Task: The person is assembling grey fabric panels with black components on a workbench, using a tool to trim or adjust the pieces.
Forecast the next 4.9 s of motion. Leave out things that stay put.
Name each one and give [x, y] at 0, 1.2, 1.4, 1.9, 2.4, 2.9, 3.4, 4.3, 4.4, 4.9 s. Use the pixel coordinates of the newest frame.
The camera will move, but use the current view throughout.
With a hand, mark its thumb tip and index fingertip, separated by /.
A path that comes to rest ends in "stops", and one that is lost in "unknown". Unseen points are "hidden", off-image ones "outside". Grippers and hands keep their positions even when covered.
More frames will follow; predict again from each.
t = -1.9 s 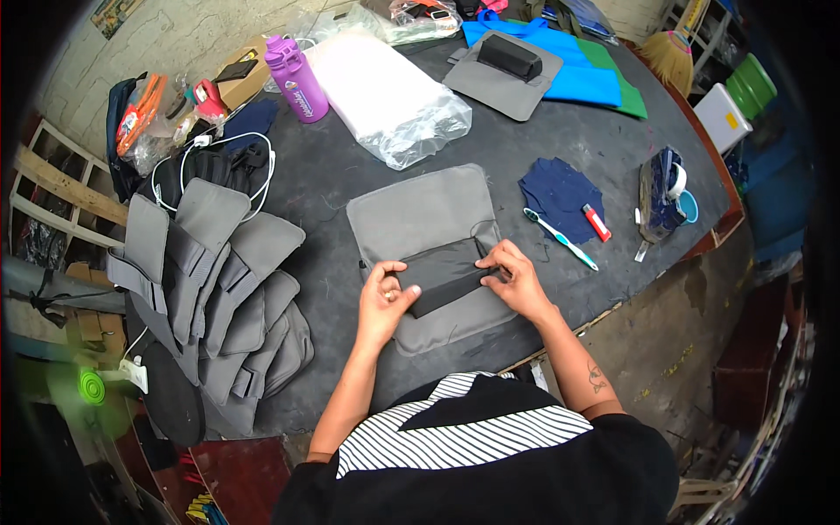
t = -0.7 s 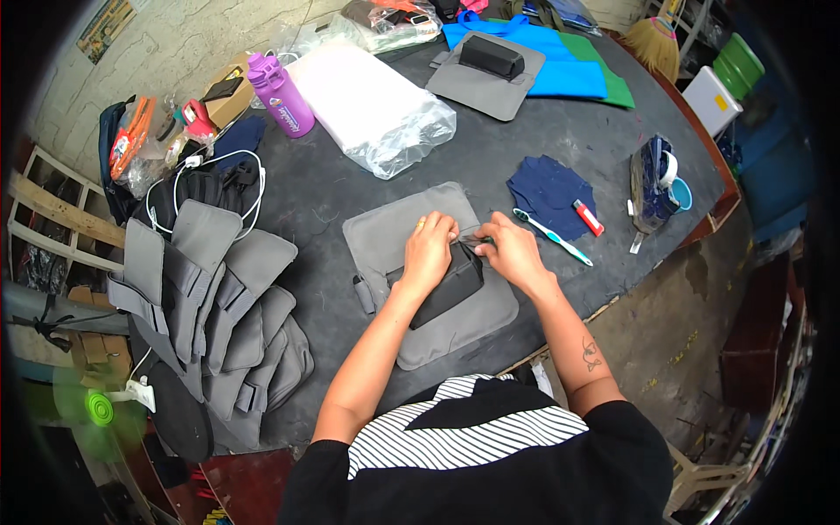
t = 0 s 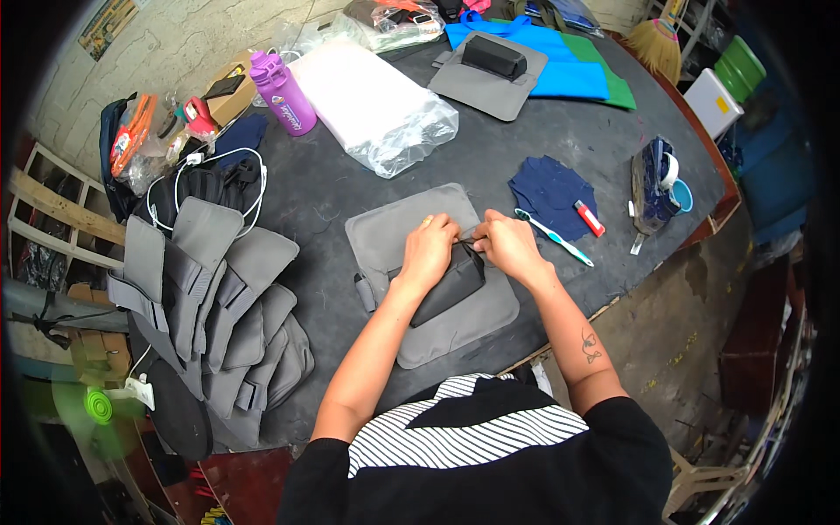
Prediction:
grey fabric panel with black pouch: [430, 273] [431, 273] [432, 272] [432, 272] [427, 239] [429, 235] [428, 235] [417, 231] stops
green-handled thread snips: [474, 241] [471, 239] [523, 213] [538, 248] [498, 251] [479, 249] [525, 238] [475, 238] stops
left hand: [451, 238]/[454, 236] [450, 230]/[450, 228] [450, 219]/[452, 216] [504, 332]/[505, 320] [452, 252]/[459, 238] [467, 262]/[465, 238] [465, 254]/[471, 237] [450, 229]/[446, 234] stops
right hand: [481, 243]/[480, 237] [478, 240]/[479, 235] [513, 216]/[518, 202] [518, 252]/[523, 244] [482, 273]/[503, 243] [474, 253]/[480, 249] [506, 243]/[513, 248] [472, 244]/[479, 230] stops

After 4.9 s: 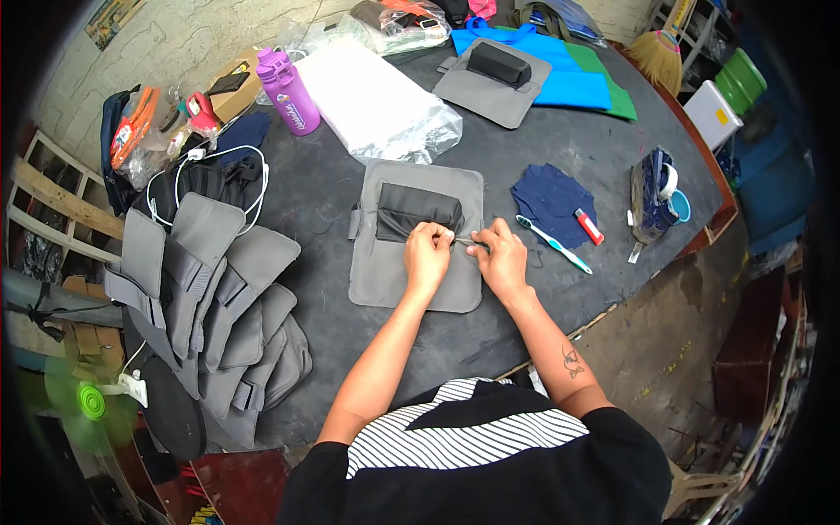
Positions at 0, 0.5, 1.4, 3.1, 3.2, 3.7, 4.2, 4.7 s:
green-handled thread snips: [475, 243] [478, 248] [475, 250] [467, 246] [467, 248] [482, 244] [496, 244] [447, 262]
left hand: [449, 232]/[445, 239] [451, 247]/[450, 243] [439, 245]/[446, 242] [440, 245]/[440, 241] [439, 246]/[439, 242] [441, 241]/[439, 240] [417, 233]/[419, 238] [409, 240]/[411, 243]
right hand: [473, 248]/[477, 240] [479, 251]/[480, 244] [474, 254]/[477, 247] [467, 255]/[471, 245] [467, 256]/[471, 246] [476, 250]/[483, 241] [491, 253]/[499, 238] [443, 270]/[452, 255]

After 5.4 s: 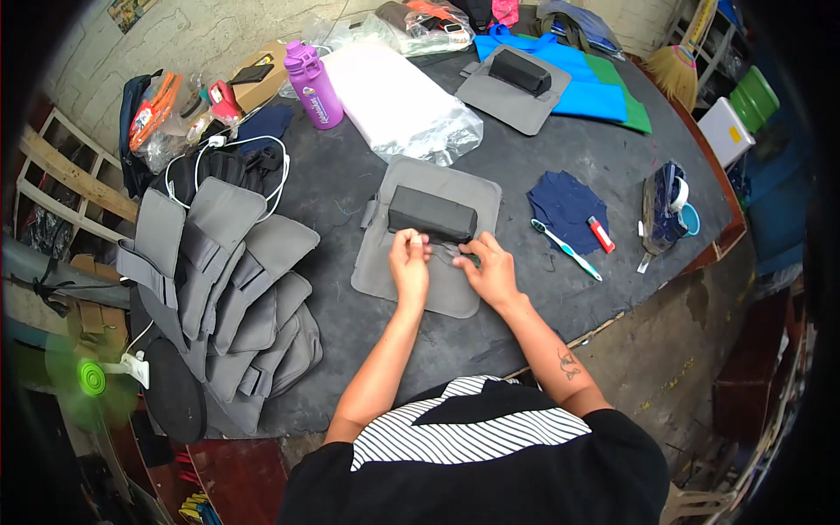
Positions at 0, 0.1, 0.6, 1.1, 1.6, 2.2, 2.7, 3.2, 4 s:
grey fabric panel with black pouch: [428, 235] [430, 234] [432, 236] [454, 213] [457, 213] [462, 213] [462, 213] [460, 212] [479, 211]
green-handled thread snips: [462, 255] [481, 256] [519, 266] [509, 207] [516, 204] [486, 226] [481, 225] [452, 231] hidden
left hand: [422, 236]/[427, 240] [442, 250]/[446, 253] [384, 232]/[386, 215] [467, 231]/[470, 222] [443, 204]/[446, 205] [455, 205]/[453, 209] [440, 201]/[439, 204] [421, 231]/[422, 225] [445, 234]/[448, 220]
right hand: [460, 260]/[467, 251] [472, 261]/[479, 247] [502, 266]/[506, 253] [493, 219]/[489, 205] [505, 208]/[504, 202] [480, 234]/[489, 221] [479, 228]/[484, 220] [447, 234]/[446, 223] [469, 211]/[469, 201]

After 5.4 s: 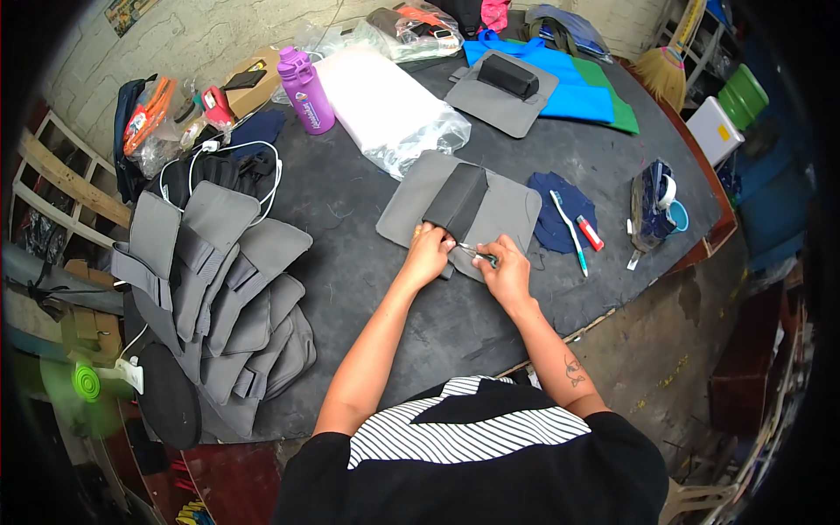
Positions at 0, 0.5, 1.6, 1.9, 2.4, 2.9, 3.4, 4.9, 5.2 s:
grey fabric panel with black pouch: [458, 217] [458, 217] [457, 217] [458, 216] [458, 216] [459, 218] [458, 217] [429, 186] [438, 173]
green-handled thread snips: [480, 255] [482, 255] [483, 255] [480, 256] [465, 258] [463, 259] [471, 258] [524, 254] [524, 254]
red lighter: [591, 234] [591, 234] [591, 234] [591, 234] [591, 234] [591, 234] [591, 234] [592, 214] [478, 228]
left hand: [451, 242]/[447, 240] [453, 245]/[449, 243] [450, 243]/[446, 241] [451, 244]/[447, 242] [452, 247]/[450, 244] [453, 249]/[450, 248] [449, 247]/[447, 244] [441, 229]/[428, 195] [455, 232]/[442, 198]
right hand: [477, 262]/[481, 250] [477, 261]/[482, 251] [480, 260]/[484, 249] [478, 260]/[483, 251] [475, 265]/[478, 255] [477, 264]/[477, 255] [480, 262]/[481, 257] [584, 219]/[594, 211] [471, 227]/[471, 203]

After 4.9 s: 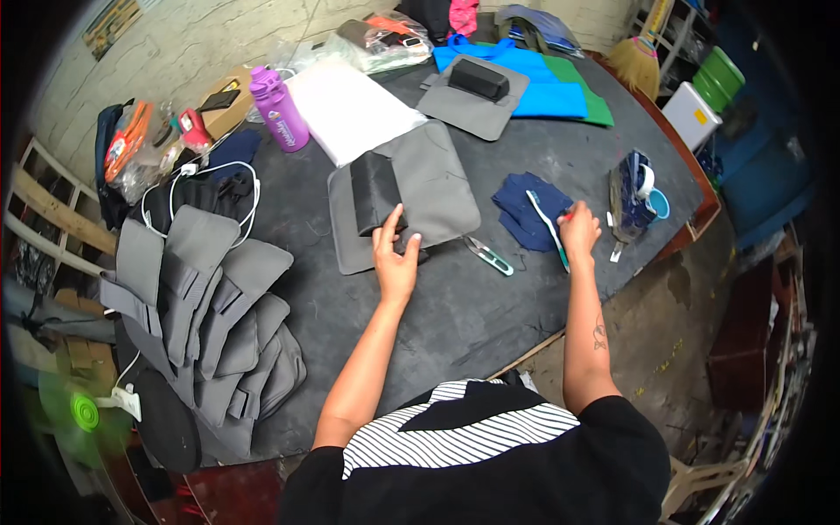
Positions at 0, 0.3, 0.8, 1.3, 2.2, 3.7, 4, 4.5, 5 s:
grey fabric panel with black pouch: [403, 197] [411, 183] [403, 189] [408, 193] [406, 213] [397, 226] stops
green-handled thread snips: [490, 256] [490, 256] [490, 256] [490, 256] [490, 256] [490, 256] [484, 247] [430, 215] [413, 231]
red lighter: [568, 210] [450, 235] [434, 243] [430, 248] [426, 226] [500, 227] [513, 232] stops
left hand: [418, 239]/[402, 206] [433, 240]/[416, 207] [424, 241]/[393, 215] [426, 247]/[397, 215] [406, 239]/[398, 216] [399, 251]/[404, 235] [407, 269]/[406, 247] [414, 273]/[388, 225] [416, 275]/[389, 226]
right hand: [562, 215]/[571, 207] [446, 235]/[444, 210] [421, 242]/[440, 231] [423, 246]/[441, 236] [428, 230]/[427, 221] [499, 233]/[506, 212] [501, 251]/[504, 243] [443, 217]/[444, 212] [438, 227]/[438, 224]

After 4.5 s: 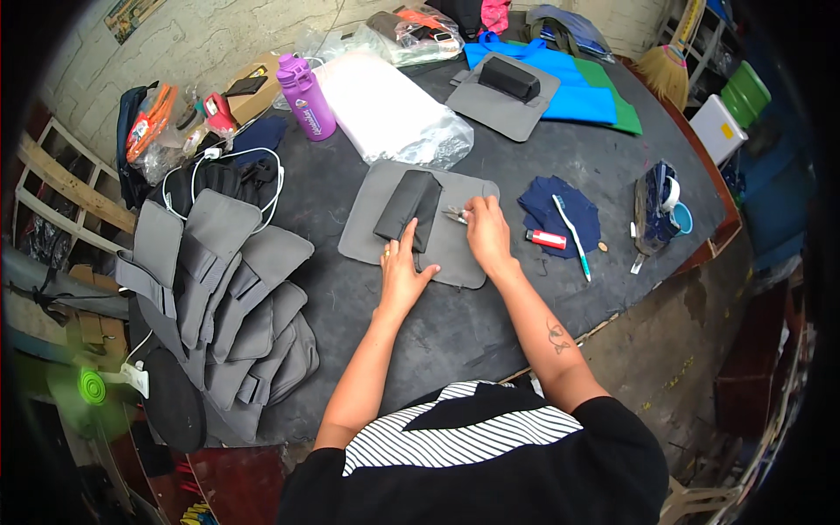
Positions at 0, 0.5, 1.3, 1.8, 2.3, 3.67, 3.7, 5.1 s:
grey fabric panel with black pouch: [420, 222] [419, 223] [419, 222] [417, 223] [418, 222] [428, 250] stops
green-handled thread snips: [458, 215] [444, 229] [440, 245] [440, 252] [446, 248] [519, 242] [519, 242] [496, 245]
left hand: [435, 270]/[413, 220] [438, 272]/[413, 221] [437, 271]/[414, 222] [436, 270]/[412, 221] [434, 270]/[413, 222] [464, 258]/[465, 250] [463, 256]/[464, 247] [459, 245]/[458, 235]
right hand: [468, 216]/[470, 210] [463, 225]/[463, 222] [457, 246]/[456, 241] [456, 252]/[455, 245] [457, 250]/[455, 245] [539, 234]/[544, 226] [538, 234]/[543, 225] [486, 257]/[503, 237]

